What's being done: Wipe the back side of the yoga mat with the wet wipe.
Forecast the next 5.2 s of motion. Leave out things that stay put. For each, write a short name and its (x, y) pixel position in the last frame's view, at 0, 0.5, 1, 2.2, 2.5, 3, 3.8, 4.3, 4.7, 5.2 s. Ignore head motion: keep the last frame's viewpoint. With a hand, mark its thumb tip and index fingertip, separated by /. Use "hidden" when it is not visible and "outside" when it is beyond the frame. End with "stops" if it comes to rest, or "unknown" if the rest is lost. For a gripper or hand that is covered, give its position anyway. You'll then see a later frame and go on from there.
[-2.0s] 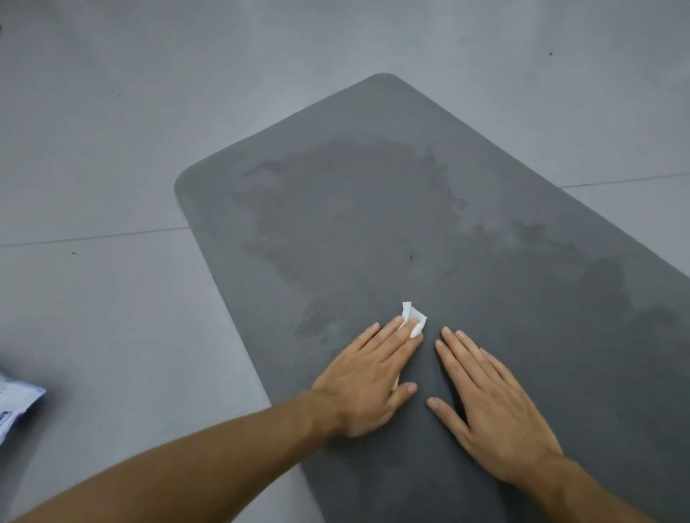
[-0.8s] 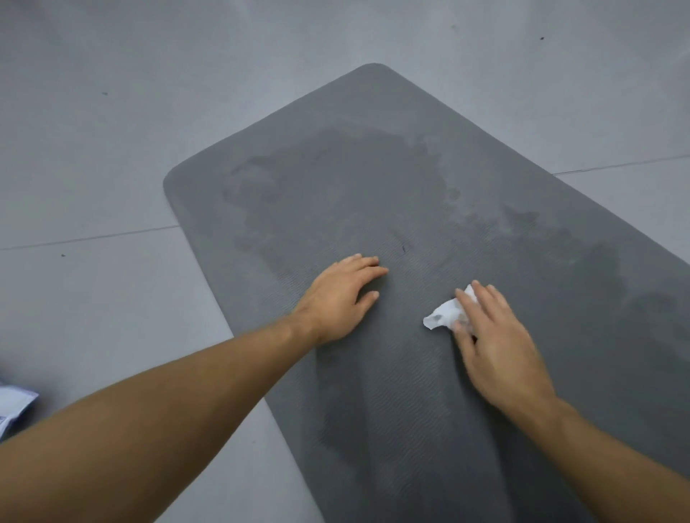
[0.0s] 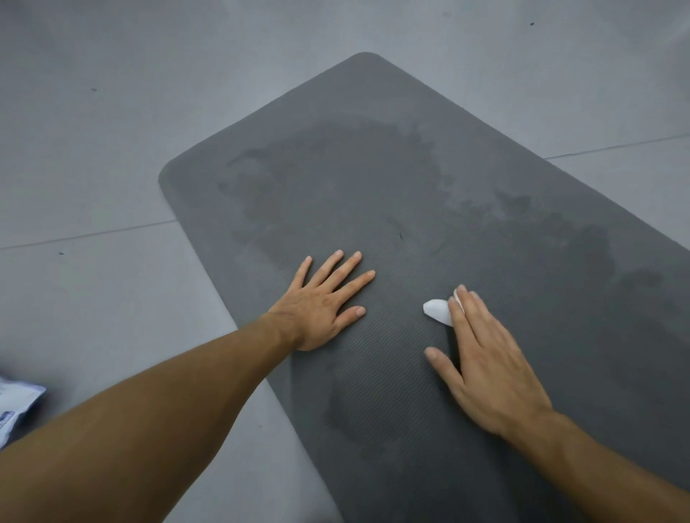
white wet wipe: (442, 311) (326, 383) (384, 315) (332, 369) (308, 392) (274, 437) (327, 385) (274, 410) (351, 306) (355, 293)
left hand: (361, 304)/(369, 267) (350, 309)/(359, 269) (349, 309)/(358, 269) (348, 310)/(356, 269) (348, 310)/(357, 269) (348, 309)/(356, 269) (331, 313)/(338, 276) (281, 323)/(286, 287) (267, 329)/(274, 293) (267, 328)/(273, 293)
right hand: (430, 349)/(453, 294) (323, 450)/(332, 369) (359, 371)/(391, 309) (328, 422)/(340, 354) (316, 447)/(324, 372) (274, 501)/(294, 426) (324, 449)/(332, 372) (256, 495)/(280, 415) (317, 365)/(347, 301) (326, 357)/(354, 292)

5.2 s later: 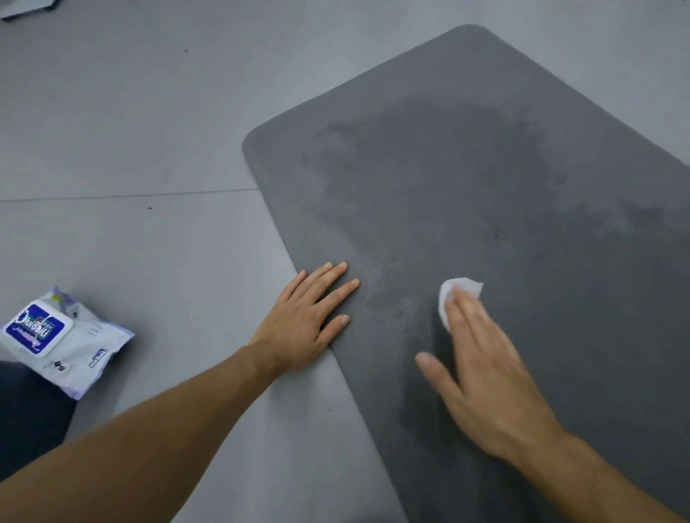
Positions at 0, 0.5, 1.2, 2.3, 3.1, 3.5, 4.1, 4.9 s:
white wet wipe: (456, 292) (361, 380) (346, 374) (596, 240) (584, 166) (668, 149) (528, 134) (589, 109)
left hand: (345, 312)/(352, 277) (343, 313)/(352, 278) (343, 313)/(350, 278) (476, 271)/(482, 235) (525, 199)/(530, 170) (533, 177)/(525, 144) (525, 174)/(500, 139) (524, 179)/(515, 148)
right hand: (421, 356)/(449, 289) (354, 441)/(366, 367) (340, 476)/(354, 398) (561, 270)/(582, 232) (554, 192)/(580, 158) (632, 161)/(656, 147) (525, 156)/(516, 132) (574, 131)/(578, 106)

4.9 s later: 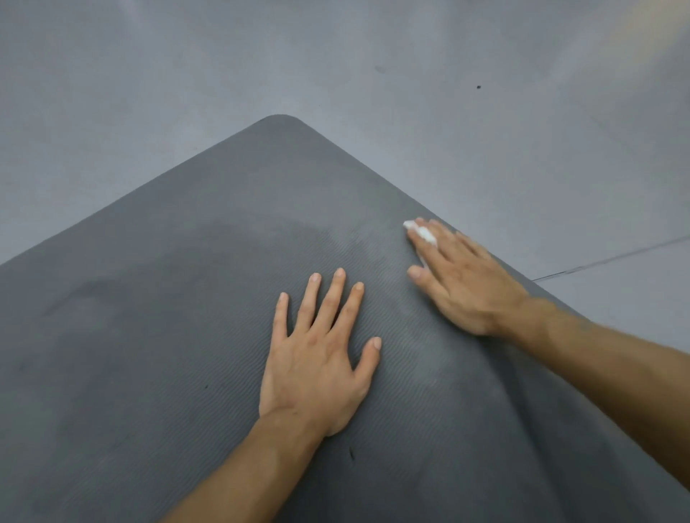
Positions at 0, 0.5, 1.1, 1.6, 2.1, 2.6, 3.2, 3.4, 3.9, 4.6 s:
white wet wipe: (423, 233) (407, 359) (474, 306) (575, 283) (620, 351) (637, 485) outside outside outside outside
left hand: (371, 338)/(354, 287) (372, 339)/(361, 286) (377, 342)/(369, 288) (395, 370)/(395, 312) (415, 385)/(415, 331) (564, 514)/(558, 440) (571, 521)/(565, 440) (572, 517)/(566, 439) stops
right hand: (414, 267)/(411, 224) (424, 413)/(397, 345) (475, 356)/(462, 291) (560, 323)/(562, 266) (600, 395)/(607, 328) outside/(620, 460) outside outside outside outside

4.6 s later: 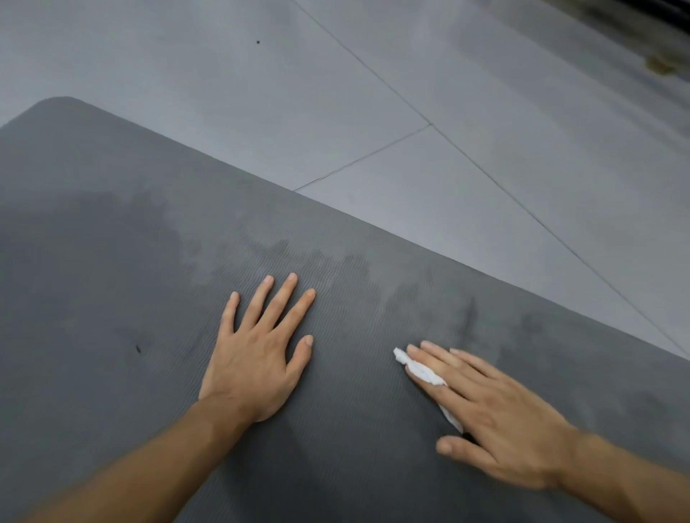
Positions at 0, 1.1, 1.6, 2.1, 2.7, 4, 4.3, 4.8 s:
white wet wipe: (422, 372) (521, 289) (489, 374) (493, 381) (567, 308) (549, 416) (593, 362) (586, 376)
left hand: (306, 334)/(306, 289) (326, 344)/(319, 294) (414, 391)/(412, 335) (413, 392)/(411, 336) (414, 392)/(412, 336) (410, 392)/(412, 337) (410, 393)/(411, 339) (468, 385)/(469, 333)
right hand: (431, 434)/(414, 359) (519, 320)/(515, 278) (497, 428)/(482, 364) (505, 433)/(486, 368) (564, 342)/(555, 294) (564, 466)/(544, 400) (598, 403)/(583, 350) (586, 419)/(584, 365)

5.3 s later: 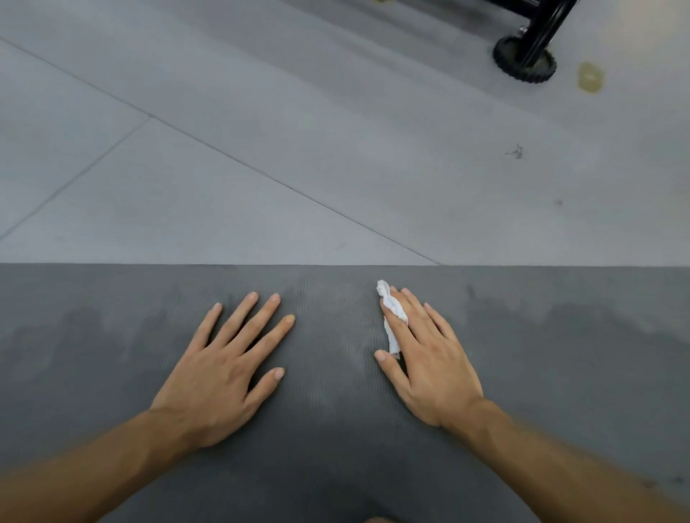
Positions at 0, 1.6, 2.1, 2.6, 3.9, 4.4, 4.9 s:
white wet wipe: (392, 310) (507, 417) hidden hidden (532, 471) (528, 483) (550, 464)
left hand: (277, 367)/(284, 316) (417, 489)/(382, 440) unknown
right hand: (382, 345)/(387, 303) (509, 455)/(487, 394) unknown

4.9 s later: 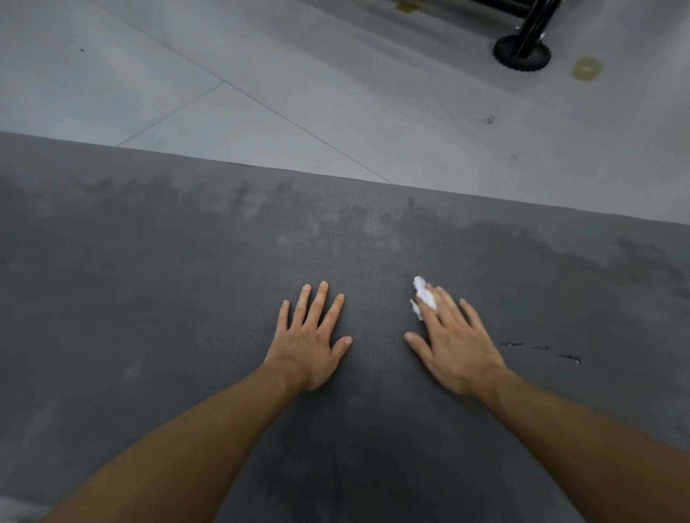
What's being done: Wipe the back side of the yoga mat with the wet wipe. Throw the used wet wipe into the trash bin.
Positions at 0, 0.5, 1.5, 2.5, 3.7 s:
white wet wipe: (424, 297) (398, 289) (163, 213) outside outside
left hand: (348, 334)/(338, 290) (346, 339)/(337, 294) (169, 241)/(180, 242) outside outside
right hand: (410, 331)/(419, 290) (385, 328)/(398, 279) (163, 228)/(158, 226) outside outside

